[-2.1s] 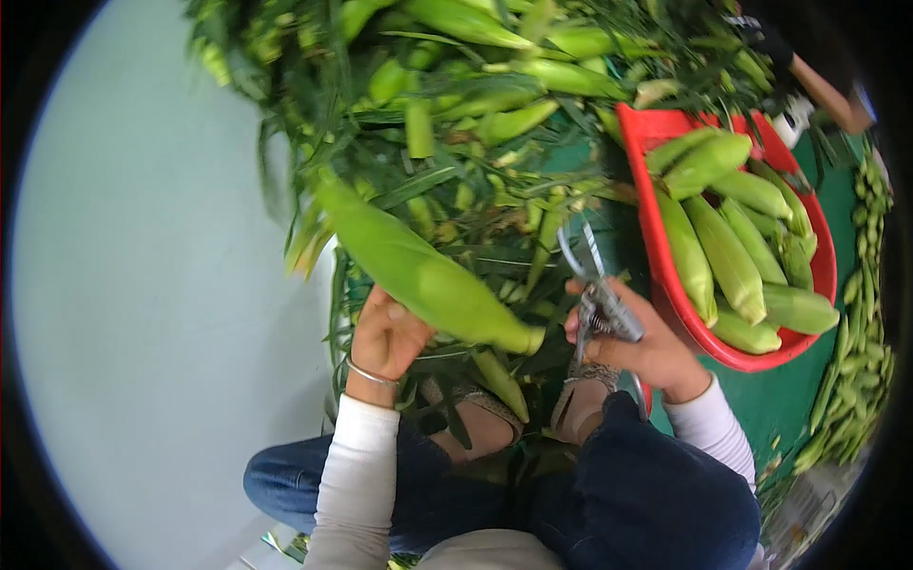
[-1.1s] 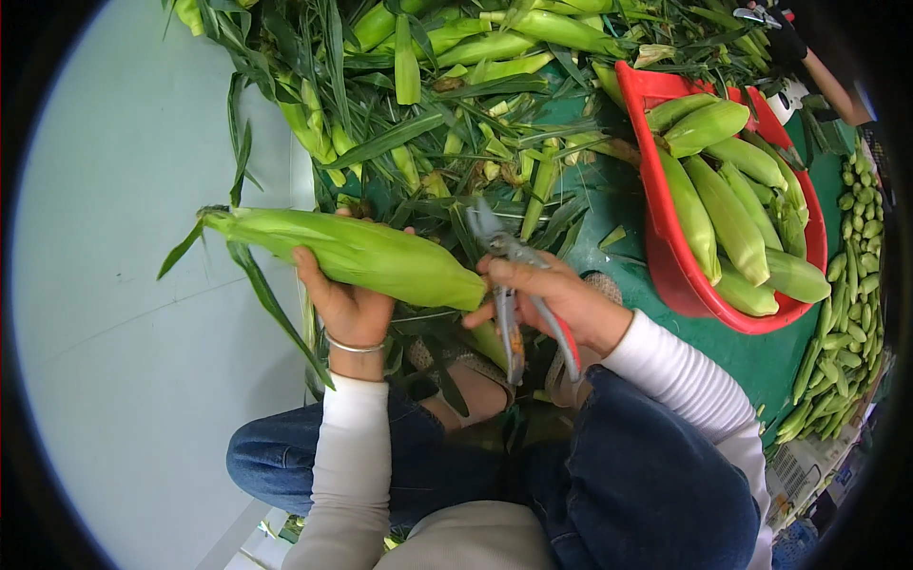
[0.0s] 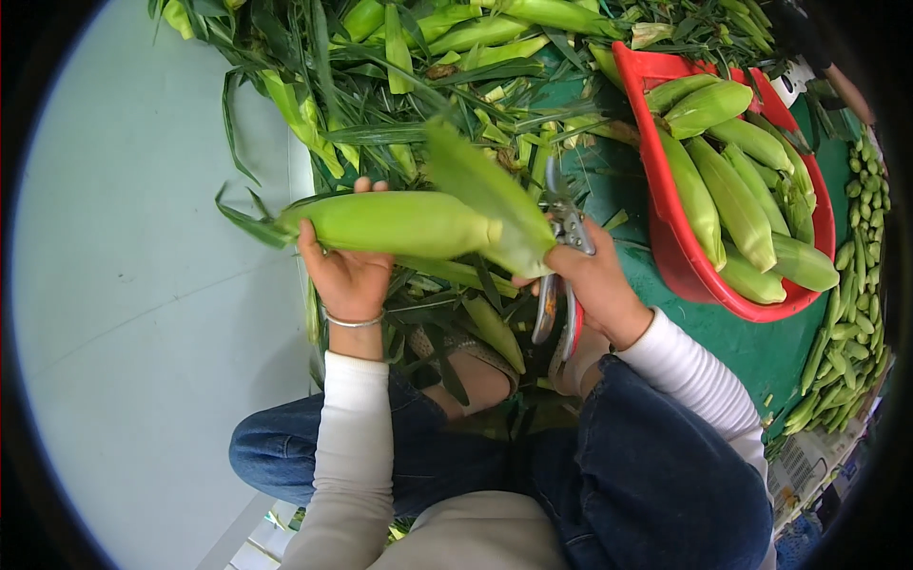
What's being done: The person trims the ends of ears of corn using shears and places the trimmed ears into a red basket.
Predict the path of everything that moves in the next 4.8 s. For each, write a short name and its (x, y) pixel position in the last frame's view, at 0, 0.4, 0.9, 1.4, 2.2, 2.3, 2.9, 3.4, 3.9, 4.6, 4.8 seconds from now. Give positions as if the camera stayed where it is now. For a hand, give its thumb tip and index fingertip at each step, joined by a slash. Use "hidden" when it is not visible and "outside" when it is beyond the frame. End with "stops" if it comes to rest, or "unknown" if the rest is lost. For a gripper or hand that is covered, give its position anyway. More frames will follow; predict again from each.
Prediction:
red-handled metal shears: (565, 242) (524, 274) (553, 266) (543, 262) (539, 276) (543, 270) (573, 354) (591, 269) (827, 200) (678, 224) (644, 246)
green ear of corn: (388, 225) (385, 225) (398, 249) (457, 256) (490, 267) (499, 253) (524, 262) (527, 249) (807, 184) (814, 202) (814, 202)
green ear of corn: outside outside outside outside outside outside outside outside outside outside (433, 91)
left hand: (302, 221)/(351, 186) (311, 238)/(342, 200) (353, 204)/(400, 211) (466, 278)/(449, 244) (439, 236)/(490, 225) (459, 223)/(448, 231) (553, 321)/(532, 334) (364, 257)/(391, 225) (382, 202)/(387, 187) outside (391, 121)/(412, 113)
right hand: (545, 260)/(534, 225) (513, 305)/(501, 265) (541, 296)/(529, 255) (537, 297)/(532, 265) (509, 338)/(522, 255) (510, 322)/(532, 248) (524, 338)/(527, 254) (561, 328)/(584, 237) (821, 234)/(831, 198) (657, 259)/(651, 202) (624, 270)/(613, 228)

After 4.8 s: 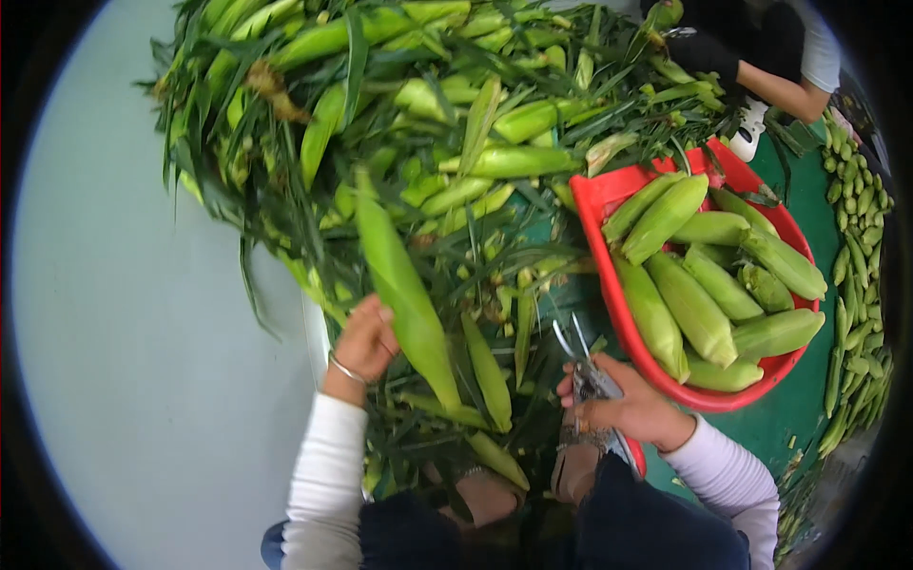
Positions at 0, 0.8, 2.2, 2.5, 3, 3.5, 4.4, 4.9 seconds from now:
red-handled metal shears: (595, 388) (527, 381) (551, 378) (512, 405) (529, 429) (512, 421) (502, 427) (513, 427)
green ear of corn: (405, 299) (463, 422) (448, 406) (471, 442) (391, 406) (404, 415) (420, 436) (388, 406)
left hand: (382, 310)/(400, 295) (481, 445)/(443, 419) (464, 438)/(434, 394) (478, 435)/(474, 405) (358, 399)/(369, 387) (383, 430)/(371, 396) (348, 399)/(381, 382) (322, 398)/(341, 383)
right hand: (575, 413)/(569, 376) (494, 374)/(503, 352) (541, 405)/(534, 374) (505, 423)/(510, 394) (526, 454)/(515, 417) (500, 431)/(494, 415) (490, 459)/(490, 434) (507, 451)/(515, 424)

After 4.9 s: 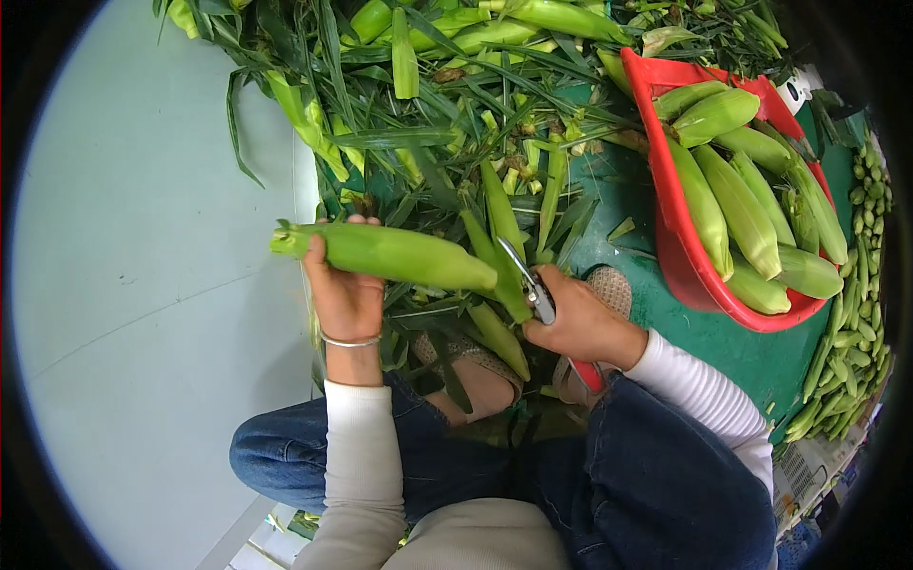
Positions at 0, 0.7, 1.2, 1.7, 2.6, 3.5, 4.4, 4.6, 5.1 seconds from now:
red-handled metal shears: (538, 296) (768, 251) (805, 204) (696, 239) (533, 295) (561, 248) (510, 289) (510, 283) (525, 229)
green ear of corn: (388, 255) (691, 186) (776, 207) (799, 218) stops
green ear of corn: hidden hidden hidden (470, 124) (437, 293) (370, 255) (431, 288) (430, 296) (470, 345)
left hand: (306, 242)/(331, 224) (287, 165)/(286, 129) (476, 73)/(476, 55) (482, 154)/(507, 127) (379, 264)/(389, 245) (314, 259)/(321, 250) (450, 287)/(427, 267) (450, 291)/(425, 268) (484, 305)/(477, 287)
right hand: (530, 325)/(540, 293) (736, 291)/(766, 223) (819, 252)/(819, 213) (667, 288)/(662, 232) (538, 312)/(503, 296) (535, 261)/(537, 224) (518, 311)/(511, 267) (510, 312)/(519, 283) (514, 253)/(528, 227)

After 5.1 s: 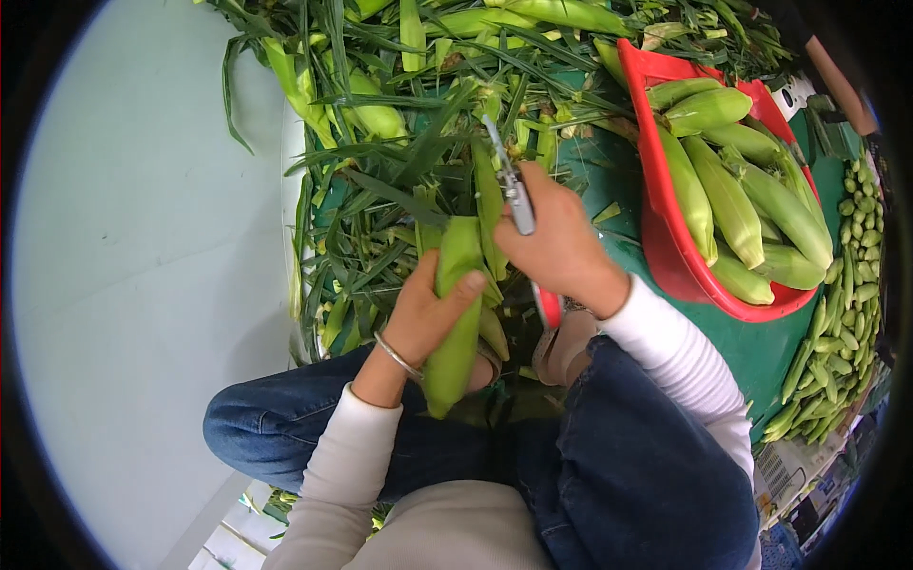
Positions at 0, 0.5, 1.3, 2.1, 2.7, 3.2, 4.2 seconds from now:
red-handled metal shears: (516, 199) (503, 284) (598, 253) (726, 255) (488, 249) (489, 239) (504, 245)
green ear of corn: (454, 316) (453, 320) (507, 226) (784, 229) stops
green ear of corn: (374, 107) (374, 107) (374, 107) (417, 131) (324, 193) (386, 207) (394, 222)
left hand: (470, 273)/(464, 257) (426, 238)/(468, 252) (322, 115)/(322, 102) (432, 144)/(417, 140) (246, 210)/(275, 183) (316, 217)/(339, 204) (343, 215)/(378, 214)
right hand: (504, 222)/(520, 198) (496, 305)/(497, 266) (577, 308)/(595, 228) (696, 291)/(720, 207) (464, 294)/(467, 245) (476, 256)/(456, 234) (485, 267)/(496, 225)

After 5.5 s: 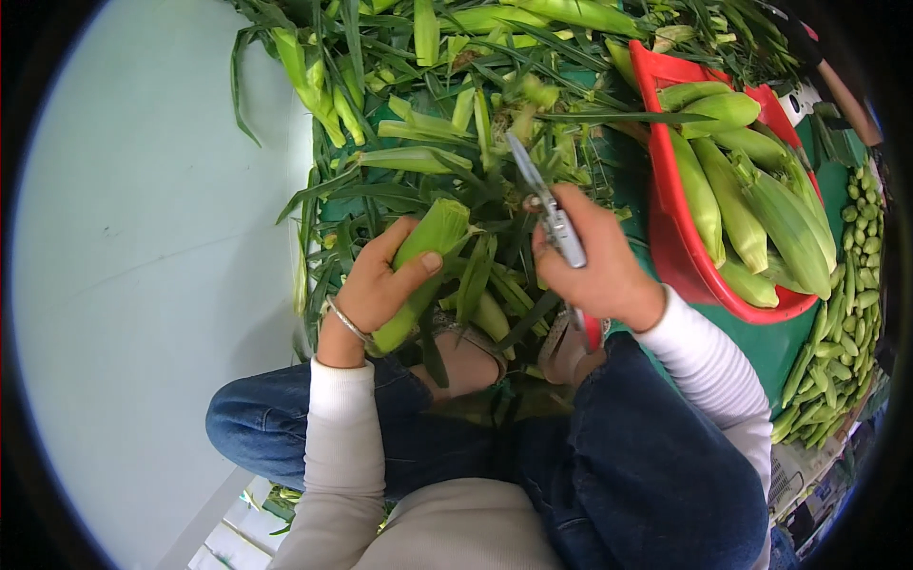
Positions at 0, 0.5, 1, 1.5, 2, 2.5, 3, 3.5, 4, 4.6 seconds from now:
red-handled metal shears: (561, 231) (556, 225) (501, 262) (592, 265) (752, 141) (721, 157) (489, 253) (537, 235) (481, 263) (502, 260)
green ear of corn: (422, 268) (473, 279) (443, 266) (519, 251) (718, 113) (738, 133) stops
green ear of corn: hidden hidden hidden hidden hidden (349, 138) (336, 204) (361, 221) (383, 230) (365, 204)
left hand: (434, 260)/(434, 235) (477, 284)/(476, 244) (409, 243)/(416, 207) (231, 196)/(236, 199) (310, 129)/(306, 130) (347, 126)/(348, 129) (301, 213)/(311, 187) (319, 214)/(337, 190) (359, 201)/(370, 199) (318, 214)/(333, 199)
right hand: (547, 250)/(537, 209) (529, 247)/(535, 193) (475, 329)/(488, 228) (596, 306)/(610, 247) (764, 161)/(752, 129) (711, 228)/(692, 137) (472, 286)/(462, 248) (521, 220)/(510, 205) (482, 284)/(484, 239) (482, 294)/(489, 254)

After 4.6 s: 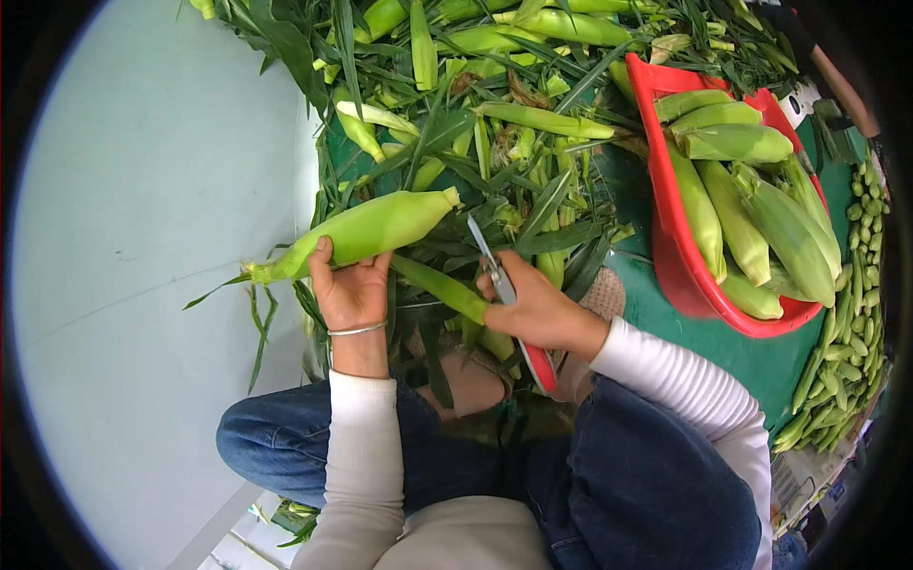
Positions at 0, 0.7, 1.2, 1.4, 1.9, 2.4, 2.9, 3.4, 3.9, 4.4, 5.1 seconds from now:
red-handled metal shears: (502, 285) (502, 283) (530, 286) (508, 296) (551, 245) (787, 136) (785, 150) (676, 243) (569, 266) (522, 262) (511, 285)
green ear of corn: (368, 231) (403, 270) (438, 281) (447, 313) (444, 329) (720, 121) (733, 152) (758, 163) stops
green ear of corn: hidden hidden hidden hidden hidden hidden (353, 126) (360, 125) (392, 178) (412, 224) (431, 250)
heap of loose corn husks: (478, 185) (478, 185) (478, 185) (478, 185) (478, 185) (516, 178) (417, 259) (392, 265) stops
left hand: (321, 243)/(336, 227) (380, 235)/(410, 242) (402, 244)/(434, 234) (421, 248)/(475, 269) (414, 253)/(468, 274) (541, 132)/(544, 86) (426, 296)/(436, 253) (353, 120)/(338, 126) (378, 198)/(397, 179) (382, 225)/(408, 200) (379, 221)/(414, 214)
right hand: (482, 318)/(489, 279) (502, 311)/(495, 257) (520, 311)/(517, 274) (489, 323)/(491, 281) (515, 270)/(535, 238) (790, 181)/(785, 109) (793, 189)/(786, 121) (652, 288)/(651, 213) (544, 293)/(550, 262) (505, 284)/(508, 240) (493, 317)/(507, 272)

